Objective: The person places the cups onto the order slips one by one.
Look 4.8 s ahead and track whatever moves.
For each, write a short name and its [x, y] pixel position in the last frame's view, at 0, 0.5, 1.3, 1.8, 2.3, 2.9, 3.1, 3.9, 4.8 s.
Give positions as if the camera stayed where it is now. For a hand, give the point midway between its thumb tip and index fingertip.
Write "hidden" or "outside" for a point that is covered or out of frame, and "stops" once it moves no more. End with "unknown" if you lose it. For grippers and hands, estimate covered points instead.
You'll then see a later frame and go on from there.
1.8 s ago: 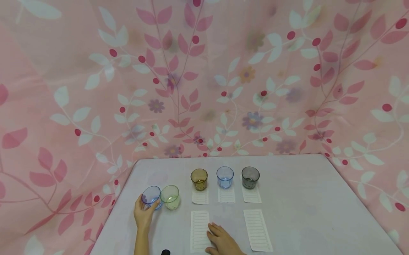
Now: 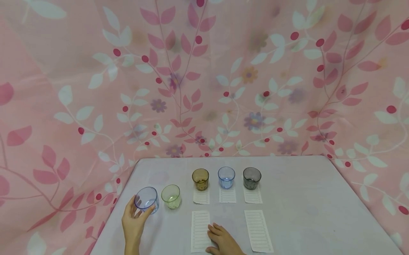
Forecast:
blue glass cup: [147, 199] [151, 197] [166, 199] [175, 206] [181, 210] [189, 214] [191, 217] [193, 221] [195, 221]
left hand: [141, 202] [146, 199] [162, 202] [170, 209] [177, 212] [185, 216] [187, 219] [189, 222] unknown

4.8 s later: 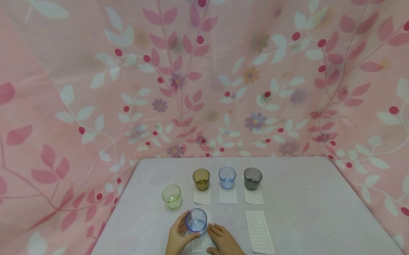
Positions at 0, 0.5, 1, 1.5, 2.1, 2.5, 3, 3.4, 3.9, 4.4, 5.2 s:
right hand: [205, 241] [205, 242] [205, 241] [206, 241] [206, 242] [206, 242] [206, 241] [222, 236] [239, 238] [240, 242] [260, 243]

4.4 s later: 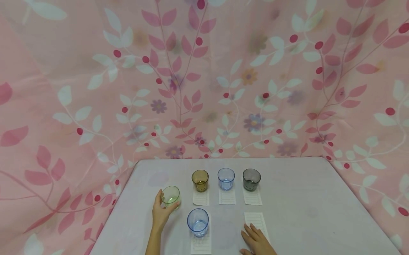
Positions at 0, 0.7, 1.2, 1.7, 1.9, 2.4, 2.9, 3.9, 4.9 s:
green glass cup: [171, 197] [171, 197] [171, 197] [171, 197] [171, 197] [170, 197] [171, 197] [167, 186] [189, 185]
white paper order slip: [258, 225] [257, 232] [258, 232] stops
left hand: [167, 197] [167, 198] [167, 198] [167, 198] [166, 199] [166, 199] [167, 199] [164, 187] [185, 187]
right hand: [239, 243] [259, 244] [261, 252] unknown

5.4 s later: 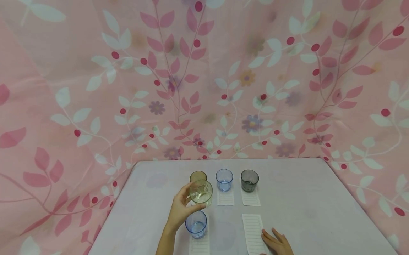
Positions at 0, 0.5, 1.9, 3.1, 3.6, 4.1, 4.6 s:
green glass cup: [201, 193] [218, 202] [244, 221] [253, 224] [255, 223] [255, 223] hidden
left hand: [198, 194] [216, 203] [242, 222] [251, 224] stops

